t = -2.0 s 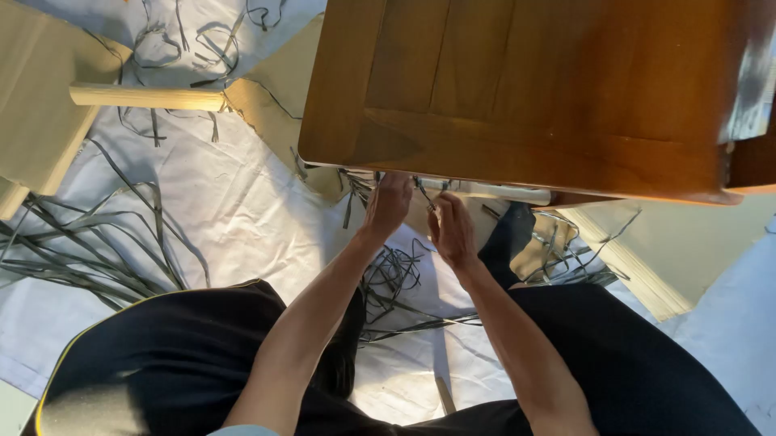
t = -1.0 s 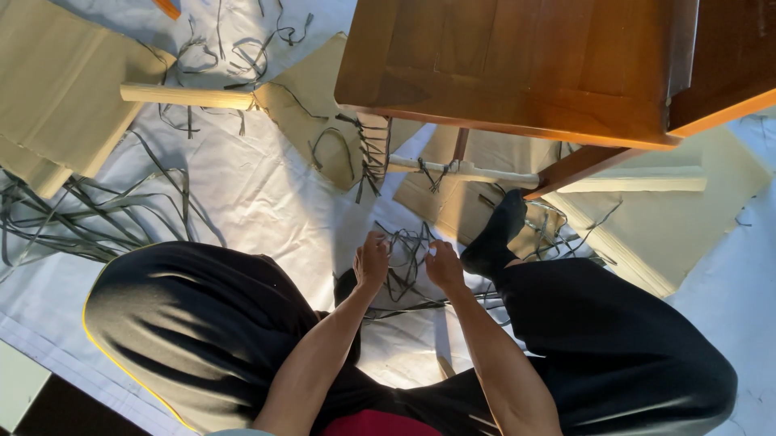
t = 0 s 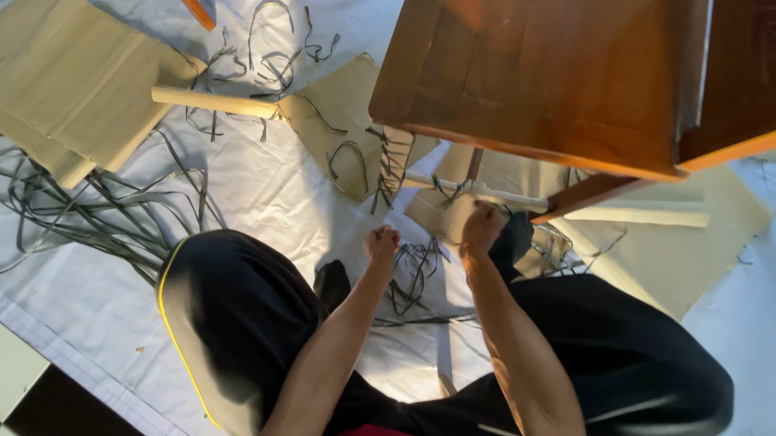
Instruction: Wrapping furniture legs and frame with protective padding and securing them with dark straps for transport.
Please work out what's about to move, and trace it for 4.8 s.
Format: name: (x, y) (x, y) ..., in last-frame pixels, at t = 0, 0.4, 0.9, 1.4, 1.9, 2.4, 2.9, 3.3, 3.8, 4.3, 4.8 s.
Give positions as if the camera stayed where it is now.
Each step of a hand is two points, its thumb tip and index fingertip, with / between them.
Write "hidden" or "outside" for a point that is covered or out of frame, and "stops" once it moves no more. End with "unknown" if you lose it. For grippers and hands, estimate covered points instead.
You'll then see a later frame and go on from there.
short dark strap: (434, 236) (412, 202) (413, 217) (405, 204) (420, 194) hidden hidden hidden (451, 209) (418, 194) (416, 210)
left hand: (390, 226)/(392, 227) (406, 217)/(404, 210) (412, 209)/(408, 206) (415, 204)/(419, 210) (410, 201)/(407, 205) (440, 199)/(440, 187) (438, 194)/(436, 184) (439, 188)/(435, 180) (433, 186)/(429, 181) (424, 187)/(421, 190) (412, 205)/(412, 202)
right hand: (486, 202)/(478, 205) (474, 161)/(473, 169) (454, 169)/(456, 173) (428, 171)/(430, 170) (425, 201)/(424, 208) (420, 217)/(423, 213) (432, 212)/(434, 212) (429, 221)/(429, 225) (450, 196)/(454, 190) (435, 190)/(436, 181) (442, 193)/(445, 184)

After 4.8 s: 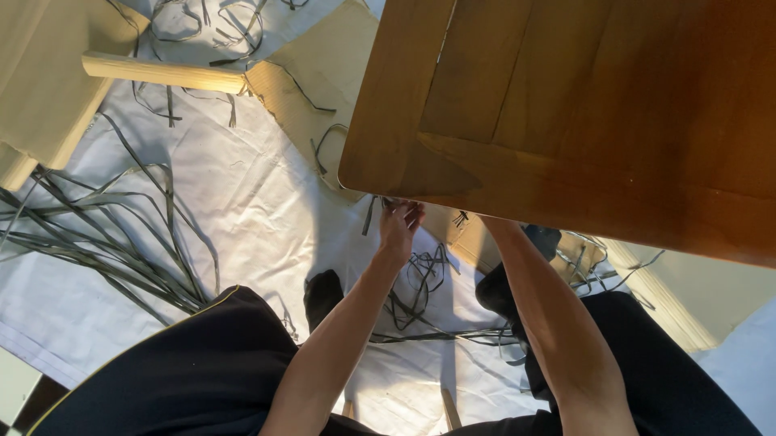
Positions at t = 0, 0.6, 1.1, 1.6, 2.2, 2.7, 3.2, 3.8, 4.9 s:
left hand: (405, 203)/(405, 199) (414, 201)/(415, 203) (409, 216)/(410, 214) (418, 200)/(417, 197) (428, 200)/(426, 197) (435, 202)/(433, 199) (418, 192)/(416, 191) (419, 216)/(418, 211) (408, 201)/(410, 203)
right hand: (440, 188)/(445, 176) (438, 201)/(446, 187) (414, 208)/(425, 190) (427, 199)/(413, 193) (439, 188)/(429, 180) (427, 215)/(428, 209) (433, 195)/(431, 180) (433, 184)/(435, 175) (421, 204)/(419, 198)

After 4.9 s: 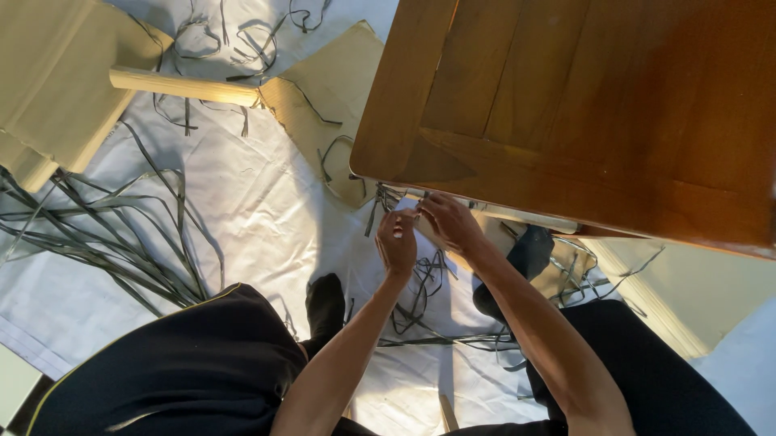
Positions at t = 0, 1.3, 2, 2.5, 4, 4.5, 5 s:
short dark strap: (416, 211) (419, 201) (416, 190) (419, 190) (430, 187) (428, 186) (425, 182)
left hand: (407, 211)/(409, 213) (408, 205)/(413, 206) (407, 200)/(405, 205) (412, 193)/(414, 181) (423, 187)/(422, 177) stops
right hand: (420, 215)/(419, 209) (441, 194)/(441, 187) (421, 204)/(420, 194) (424, 200)/(426, 195) (432, 189)/(434, 191) (431, 189)/(428, 188) (431, 191)/(428, 186)

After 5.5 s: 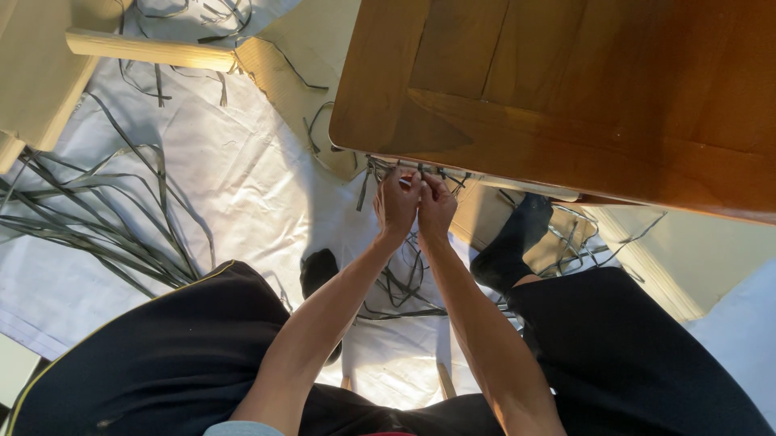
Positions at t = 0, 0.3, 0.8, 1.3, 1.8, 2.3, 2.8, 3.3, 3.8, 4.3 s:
short dark strap: (420, 172) (419, 173) (418, 172) (417, 168) (422, 155) stops
long dark strap: hidden hidden hidden hidden hidden (404, 252) (399, 304) (406, 289) (415, 325) (412, 331)
left hand: (418, 176)/(414, 176) (418, 175)/(414, 175) (414, 173)/(411, 176) (409, 168)/(408, 170) (383, 238)/(380, 233) (385, 240)/(383, 236) (367, 227)/(372, 222) (361, 238)/(364, 230) (379, 278)/(384, 277) (372, 275)/(370, 264)
right hand: (422, 180)/(419, 173) (423, 180)/(419, 174) (427, 180)/(426, 180) (429, 181)/(426, 180) (417, 234)/(415, 229) (416, 243)/(419, 232) (426, 259)/(425, 259) (450, 258)/(446, 260) (484, 230)/(501, 217) (485, 218)/(490, 216)

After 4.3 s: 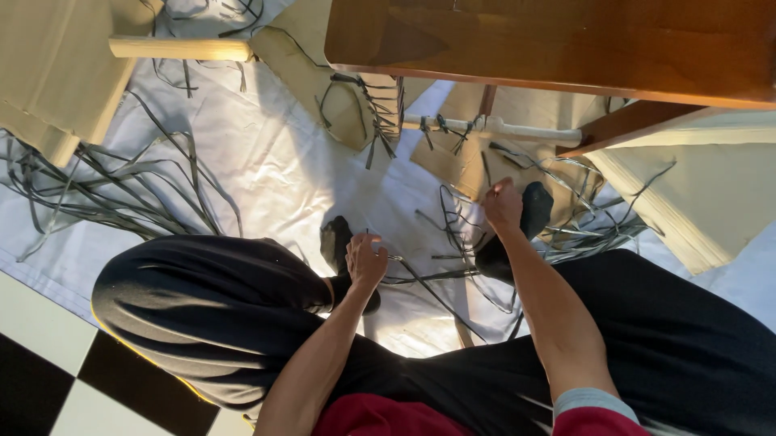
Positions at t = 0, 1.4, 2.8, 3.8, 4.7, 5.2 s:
dark strap: (446, 212) (436, 218) (554, 233) (480, 185) (481, 159) (486, 152)
left hand: (381, 250)/(379, 240) (395, 250)/(396, 238) (458, 315)/(460, 307) (490, 135)/(489, 124) (491, 149)/(500, 143) (487, 140)/(494, 134)
right hand: (491, 191)/(495, 190) (446, 208)/(453, 216) (575, 241)/(575, 230) (508, 160)/(498, 166) (494, 157)/(488, 151) (507, 125)/(508, 125)

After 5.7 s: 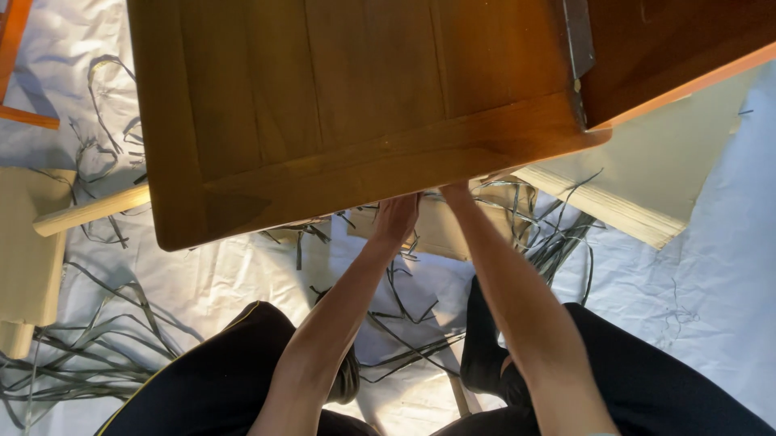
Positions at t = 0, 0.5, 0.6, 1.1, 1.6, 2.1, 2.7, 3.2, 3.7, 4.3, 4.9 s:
dark strap: (418, 206) (416, 197) (415, 196) (417, 197) (424, 199) (424, 195) (427, 194) (422, 201) (424, 190) (420, 201) (417, 205)
left hand: (422, 188)/(418, 174) (415, 188)/(411, 176) (410, 185)/(409, 180) (414, 192)/(406, 196) (419, 203)/(417, 201) (414, 175)/(414, 167) (427, 180)/(421, 175) (403, 163)/(401, 156) (422, 177)/(422, 174) (416, 207)/(418, 209) (410, 204)/(410, 210)
right hand: (441, 167)/(450, 160) (414, 196)/(417, 174) (410, 200)/(405, 186) (428, 216)/(425, 216) (430, 190)/(432, 194) (424, 196)/(423, 196) (428, 194)/(431, 192) (428, 208)/(428, 210) (424, 191)/(428, 183) (427, 188)/(432, 186) (420, 191)/(422, 193)

